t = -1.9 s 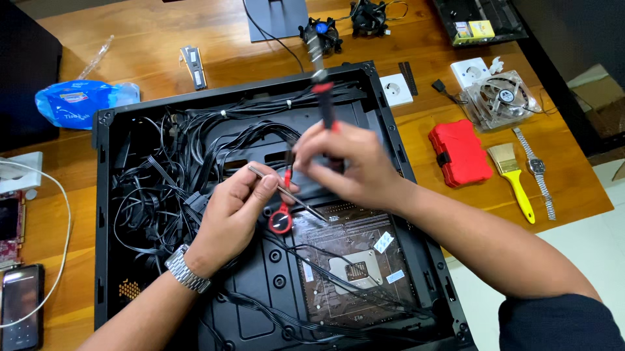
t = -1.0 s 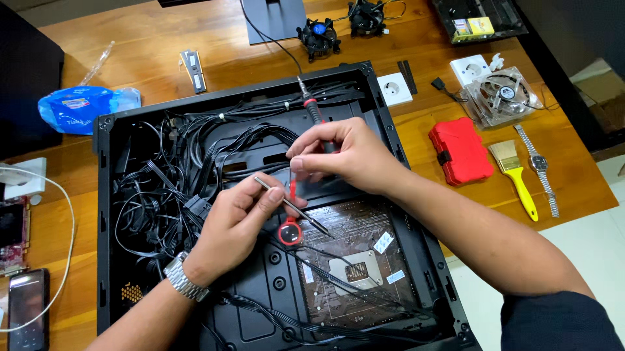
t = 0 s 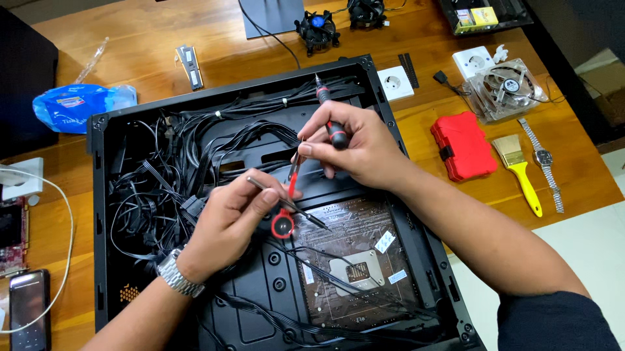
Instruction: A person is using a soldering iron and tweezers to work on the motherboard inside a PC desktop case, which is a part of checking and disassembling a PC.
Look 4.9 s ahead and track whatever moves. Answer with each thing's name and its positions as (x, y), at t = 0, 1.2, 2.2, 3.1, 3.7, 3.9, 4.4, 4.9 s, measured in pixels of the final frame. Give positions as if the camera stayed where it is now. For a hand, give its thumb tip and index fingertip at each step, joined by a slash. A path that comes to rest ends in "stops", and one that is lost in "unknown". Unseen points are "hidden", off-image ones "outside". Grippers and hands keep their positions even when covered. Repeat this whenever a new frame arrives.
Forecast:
metal tweezers: (286, 202) (286, 201) (286, 198) (294, 204) (293, 201) (293, 202) (233, 180) (249, 182)
small red magnifying glass: (288, 203) (282, 208) (291, 211) (292, 216) (289, 214) (292, 214) (300, 195) (298, 205)
red and black soldering iron: (329, 112) (318, 97) (339, 126) (331, 129) (332, 133) (334, 132) (346, 147) (345, 170)
left hand: (274, 191)/(285, 198) (274, 187)/(280, 197) (275, 185)/(287, 194) (280, 187)/(295, 193) (279, 184)/(292, 192) (279, 185)/(294, 194) (220, 164)/(235, 173) (239, 166)/(247, 175)
right hand: (301, 149)/(299, 134) (311, 130)/(303, 66) (293, 154)/(283, 158) (290, 145)/(285, 169) (291, 166)/(285, 174) (295, 166)/(290, 172) (298, 149)/(295, 156) (295, 170)/(290, 171)

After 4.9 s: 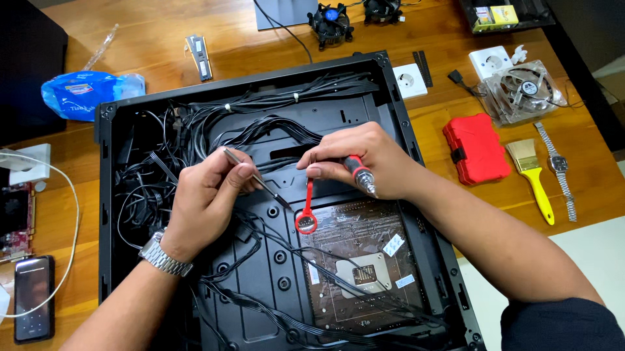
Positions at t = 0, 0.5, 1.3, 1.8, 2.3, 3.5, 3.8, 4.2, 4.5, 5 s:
metal tweezers: (258, 179) (266, 184) (278, 185) (281, 181) stops
red and black soldering iron: (358, 172) (359, 177) (361, 177) (361, 176) (364, 184) stops
left hand: (248, 163)/(256, 172) (260, 172)/(265, 180) (286, 196)/(283, 179) (285, 187)/(287, 171) stops

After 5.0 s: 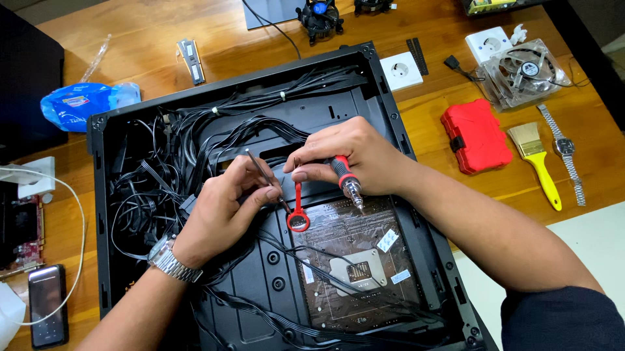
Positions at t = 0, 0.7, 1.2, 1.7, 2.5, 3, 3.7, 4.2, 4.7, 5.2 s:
red and black soldering iron: (347, 178) (348, 178) (348, 177) (337, 163) (344, 172) (345, 172) stops
right hand: (294, 174)/(284, 172) (294, 174)/(286, 170) (292, 173)/(285, 170) (293, 162)/(287, 162) (295, 168)/(283, 164) (295, 168)/(284, 163) stops

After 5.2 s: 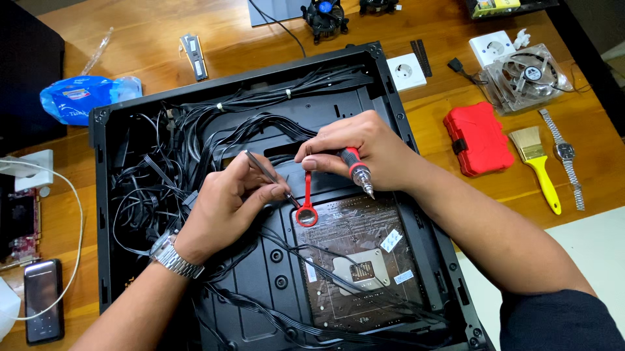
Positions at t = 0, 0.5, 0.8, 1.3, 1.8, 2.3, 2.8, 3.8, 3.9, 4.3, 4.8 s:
metal tweezers: (274, 181) (274, 181) (274, 181) (274, 180) (275, 180) (287, 176) stops
red and black soldering iron: (357, 170) (358, 170) (358, 169) (359, 169) (367, 170) (366, 174) (365, 173) (368, 172) stops
left hand: (278, 188)/(277, 176) (278, 190)/(275, 177) (278, 188)/(276, 174) (277, 189)/(275, 174) (279, 189)/(276, 174) (293, 183)/(292, 172) stops

